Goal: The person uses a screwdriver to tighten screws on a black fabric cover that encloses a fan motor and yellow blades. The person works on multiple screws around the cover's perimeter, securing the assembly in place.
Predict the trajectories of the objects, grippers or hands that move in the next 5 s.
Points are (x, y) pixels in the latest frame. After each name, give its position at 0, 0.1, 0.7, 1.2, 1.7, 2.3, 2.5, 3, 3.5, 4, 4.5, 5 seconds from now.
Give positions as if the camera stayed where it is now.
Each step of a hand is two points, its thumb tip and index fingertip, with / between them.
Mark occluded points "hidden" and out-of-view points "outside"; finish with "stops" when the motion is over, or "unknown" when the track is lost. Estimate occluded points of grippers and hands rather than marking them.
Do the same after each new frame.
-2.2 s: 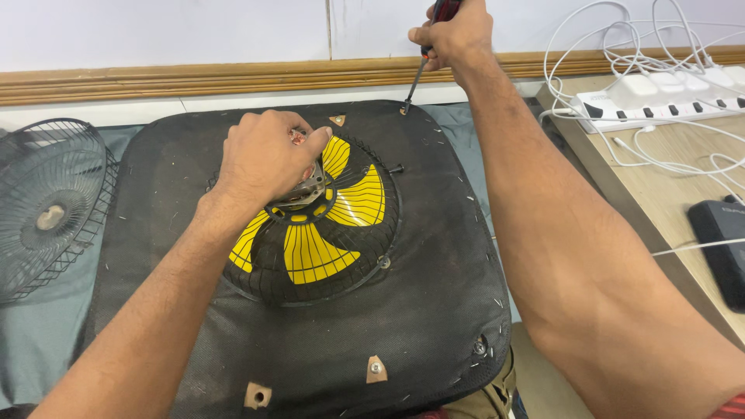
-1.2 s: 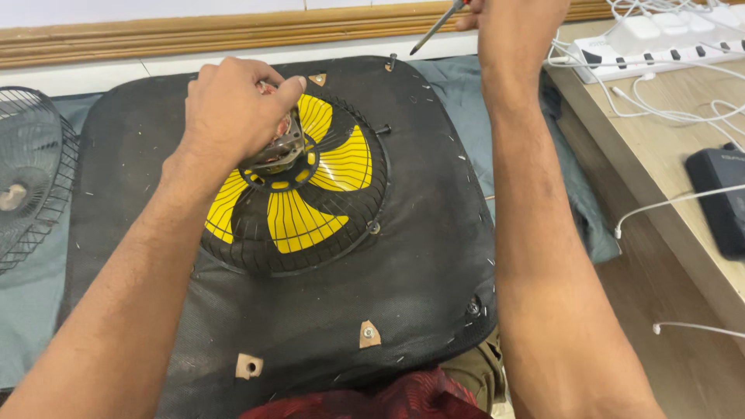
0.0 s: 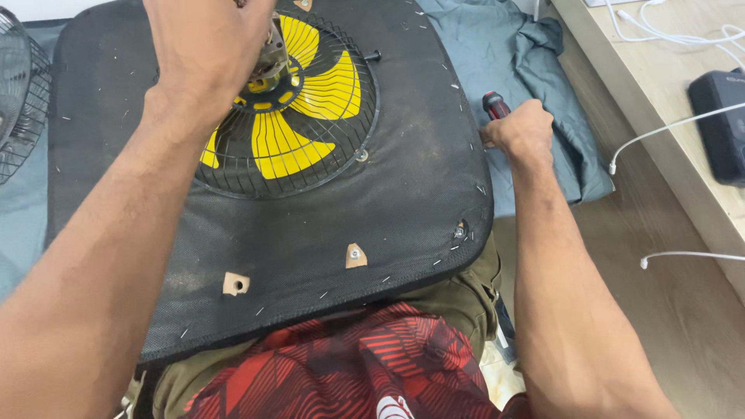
red and black screwdriver: (501, 113) (500, 116) (379, 115) (255, 186) (229, 244) (210, 250) (213, 250) (218, 232) (220, 238) (211, 255) (209, 258) (172, 172)
black fabric-covered seat cushion: (274, 157) (276, 160) (259, 174) (251, 172) (244, 191) stops
right hand: (486, 140)/(515, 131) (489, 139)/(518, 129) (368, 140)/(376, 136) (264, 224)/(268, 200) (244, 276)/(252, 254) (218, 292)/(239, 264) (223, 296)/(241, 257) (223, 277)/(234, 250) (206, 277)/(230, 258) (205, 295)/(223, 272) (206, 297)/(224, 262) (134, 215)/(146, 151)

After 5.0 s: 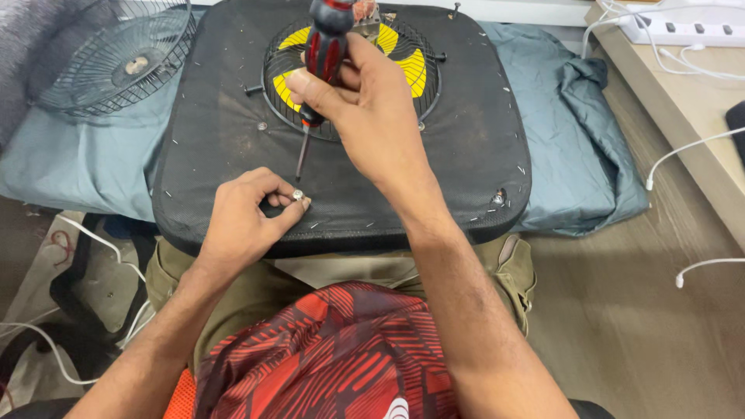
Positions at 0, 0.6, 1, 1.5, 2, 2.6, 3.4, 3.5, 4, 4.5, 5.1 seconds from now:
red and black screwdriver: (321, 68) (311, 79) (308, 81) (313, 80) (294, 91) (278, 106) (306, 114) (312, 104) (329, 107) (308, 110) (319, 107)
right hand: (296, 85)/(309, 55) (286, 94)/(295, 64) (286, 99)/(292, 67) (291, 97)/(297, 67) (257, 117)/(291, 72) (253, 139)/(287, 94) (278, 154)/(280, 107) (281, 144)/(300, 110) (286, 134)/(314, 90) (273, 145)/(287, 90) (289, 148)/(312, 96)

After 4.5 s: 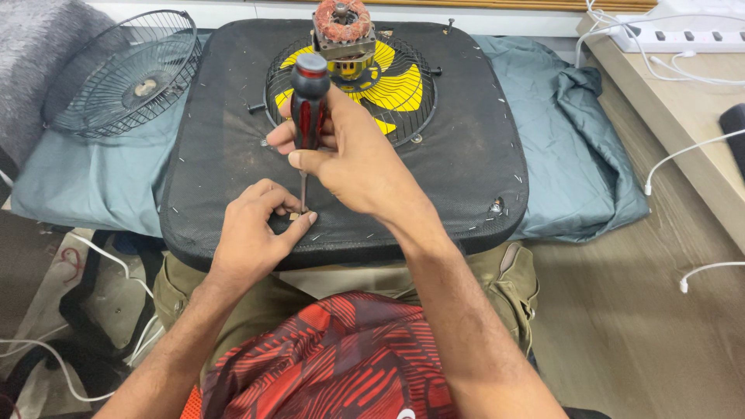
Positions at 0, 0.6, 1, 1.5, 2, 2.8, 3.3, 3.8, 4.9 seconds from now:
right hand: (275, 157)/(287, 105) (290, 160)/(311, 110) (284, 152)/(303, 97) (288, 160)/(304, 121) (280, 165)/(306, 114) (278, 154)/(296, 110) (286, 158)/(306, 124) (279, 152)/(303, 108) (280, 164)/(292, 116)

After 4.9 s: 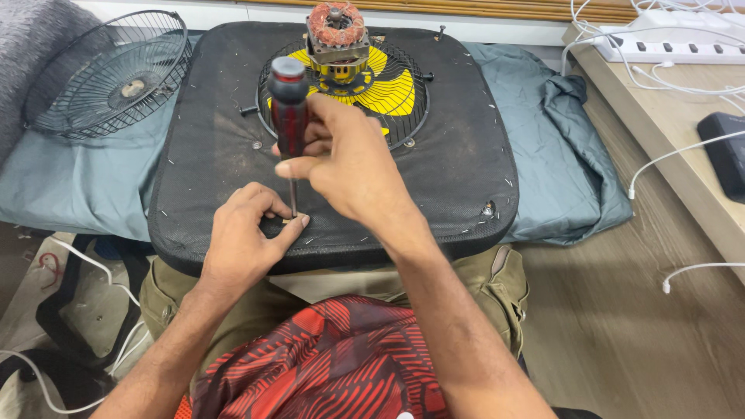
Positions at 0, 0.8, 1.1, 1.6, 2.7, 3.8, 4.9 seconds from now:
red and black screwdriver: (291, 130) (306, 127) (309, 126) (300, 129) (311, 128) (312, 130) (318, 129)
right hand: (278, 167)/(290, 120) (285, 167)/(305, 132) (282, 163)/(307, 129) (273, 168)/(289, 119) (280, 158)/(296, 118) (283, 169)/(308, 133) (284, 165)/(307, 124)

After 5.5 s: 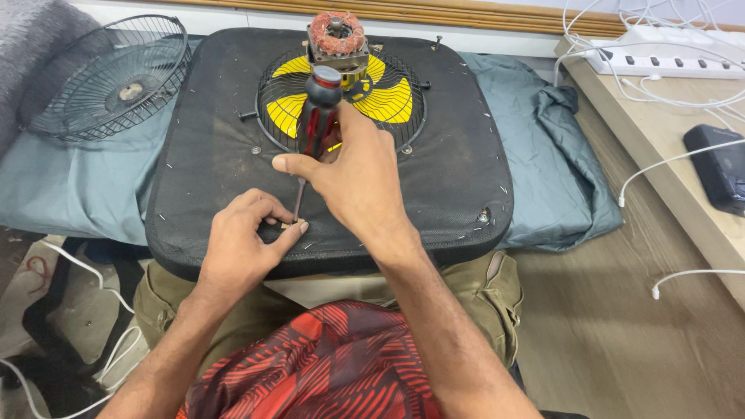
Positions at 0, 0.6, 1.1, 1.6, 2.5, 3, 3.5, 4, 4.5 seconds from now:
red and black screwdriver: (313, 133) (307, 131) (315, 132) (303, 134) (289, 151) (308, 131) (300, 137) (293, 137) (310, 134)
left hand: (300, 228)/(286, 221) (298, 227)/(286, 221) (299, 229)/(287, 222) (291, 225)/(283, 209) (286, 118)/(285, 90) (304, 230)/(285, 203) (303, 229)/(285, 218) stops
right hand: (288, 167)/(314, 135) (285, 166)/(309, 127) (283, 165)/(307, 126) (281, 170)/(302, 135) (270, 177)/(275, 143) (281, 165)/(300, 125) (276, 171)/(299, 134) (274, 171)/(286, 128) (280, 168)/(304, 130)

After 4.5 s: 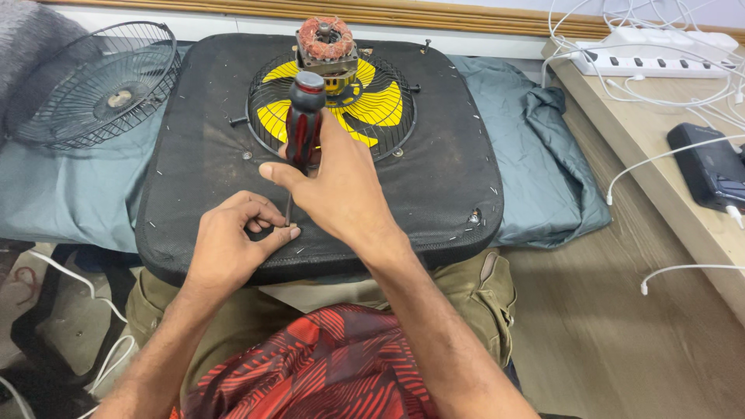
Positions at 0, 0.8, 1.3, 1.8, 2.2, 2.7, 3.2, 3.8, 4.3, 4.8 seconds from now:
red and black screwdriver: (300, 140) (287, 140) (303, 142) (291, 139) (275, 138) (285, 139) (297, 141) (285, 138) (293, 138) (291, 141)
right hand: (270, 173)/(295, 136) (268, 173)/(288, 123) (274, 176)/(308, 139) (253, 161)/(273, 124) (241, 163)/(277, 137) (265, 175)/(291, 139) (267, 172)/(288, 121) (266, 173)/(287, 130) (262, 173)/(287, 128) (257, 168)/(277, 119)

